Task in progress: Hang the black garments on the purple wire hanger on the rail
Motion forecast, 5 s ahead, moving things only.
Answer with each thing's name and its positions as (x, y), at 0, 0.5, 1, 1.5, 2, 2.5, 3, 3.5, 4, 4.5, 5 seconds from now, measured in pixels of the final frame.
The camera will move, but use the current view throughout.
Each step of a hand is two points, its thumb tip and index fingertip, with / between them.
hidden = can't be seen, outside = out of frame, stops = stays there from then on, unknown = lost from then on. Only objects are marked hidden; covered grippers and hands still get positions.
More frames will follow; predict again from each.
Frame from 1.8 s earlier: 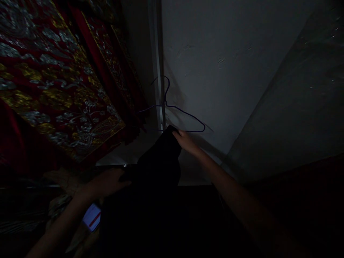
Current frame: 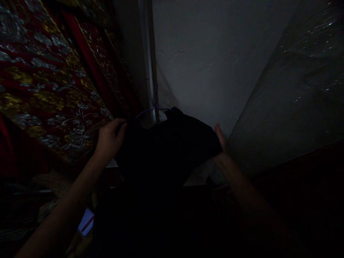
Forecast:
black garment: (161, 168) (163, 180) (149, 183) (135, 185) (157, 162) (157, 160) (152, 167) (150, 167) (146, 169) (152, 173) (136, 168)
purple wire hanger: (156, 112) (147, 118) (126, 133) (108, 145) (148, 112) stops
left hand: (127, 124)/(129, 122) (147, 130)/(154, 125) unknown
right hand: (216, 117)/(201, 123) (200, 183)/(190, 166) (174, 144)/(173, 138) (171, 122)/(178, 135) (204, 117)/(205, 128) (191, 169)/(192, 170) (158, 187)/(162, 196) (159, 187)/(162, 195) (157, 123)/(157, 130) (156, 129)/(158, 136) (154, 173)/(155, 180)

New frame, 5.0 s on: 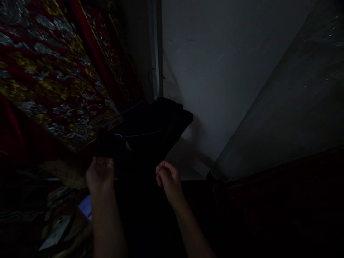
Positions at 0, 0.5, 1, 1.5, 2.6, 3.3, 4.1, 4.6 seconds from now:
black garment: (140, 161) (159, 200) (169, 196) (147, 188) (153, 180) (141, 177) (159, 161) (155, 160)
purple wire hanger: (153, 106) (153, 106) (153, 106) (153, 106) (158, 112) (158, 110) (156, 104) (154, 103)
left hand: (101, 156)/(104, 162) (152, 167)/(155, 166) (163, 180)/(161, 186) (134, 175)/(138, 171) (111, 139)/(117, 134) (91, 144)/(99, 137) (117, 112)/(121, 107) (122, 115)/(126, 113)
right hand: (158, 166)/(158, 173) (157, 178)/(160, 166) (187, 154)/(186, 159) (172, 126)/(172, 129) (178, 131)/(186, 139) (179, 128)/(187, 137) (203, 109)/(198, 118) (199, 115)/(190, 116)

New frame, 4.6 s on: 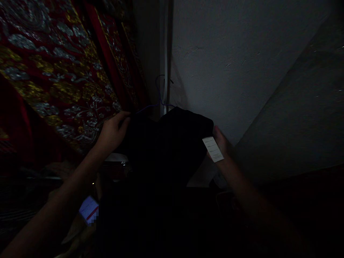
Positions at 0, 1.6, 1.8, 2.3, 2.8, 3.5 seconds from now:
black garment: (159, 165) (151, 163) (148, 158) (158, 160) (150, 166) (158, 163)
purple wire hanger: (161, 108) hidden (177, 104) (171, 111) stops
left hand: (129, 118)/(132, 115) (137, 153)/(142, 156) (126, 162)/(131, 160) (153, 190)/(149, 184) (154, 203)/(152, 198) (167, 190)/(168, 190)

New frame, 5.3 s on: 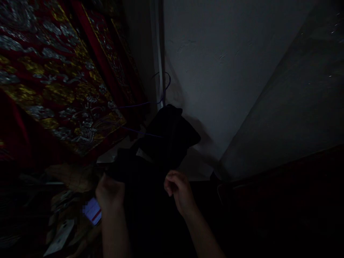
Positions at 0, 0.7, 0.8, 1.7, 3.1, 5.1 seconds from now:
black garment: hidden (170, 203) (176, 199) (151, 182) (162, 179) (168, 158)
purple wire hanger: (161, 110) (161, 110) (161, 110) (161, 110) (175, 110) (168, 102)
right hand: (167, 175)/(167, 186) (170, 182)/(166, 174) (178, 182)/(172, 174) (178, 124)/(173, 120) (194, 133)/(200, 140) (226, 112)/(221, 125)

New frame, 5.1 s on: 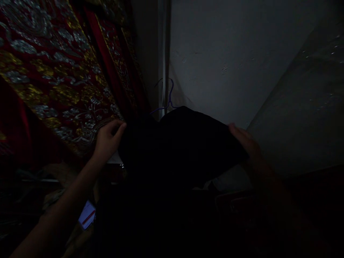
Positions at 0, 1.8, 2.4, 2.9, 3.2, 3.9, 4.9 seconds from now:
black garment: (167, 165) (137, 166) (165, 171) (161, 167) (160, 166) (158, 168) (153, 166)
purple wire hanger: (169, 109) (136, 112) (159, 114) stops
left hand: (126, 125)/(126, 128) (93, 168)/(67, 140) (153, 176)/(156, 173) (168, 193)/(157, 179) (164, 199)/(169, 196) (171, 201)/(172, 197) (162, 187)/(163, 188)
right hand: (227, 123)/(222, 135) (194, 119)/(190, 121) (215, 132)/(210, 134) (179, 193)/(177, 201) (165, 196)/(169, 194) (171, 192)/(173, 201) (162, 126)/(160, 135)

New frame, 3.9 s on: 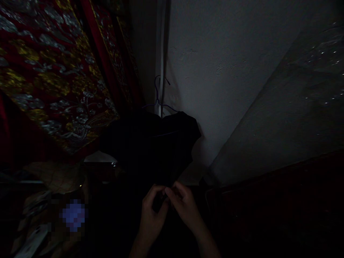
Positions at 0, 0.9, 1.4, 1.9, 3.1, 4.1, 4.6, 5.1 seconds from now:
black garment: (153, 165) (149, 163) (154, 167) hidden (162, 193) (151, 181) (147, 181) (158, 172)
left hand: (166, 197)/(167, 192) (157, 184)/(158, 184) (159, 122)/(163, 122) unknown
right hand: (166, 187)/(168, 196) (160, 122)/(157, 131) (164, 124)/(162, 136) (156, 167)/(156, 178) (188, 154)/(186, 156) (175, 136)/(183, 143) (171, 141)/(169, 145) (200, 127)/(197, 130)

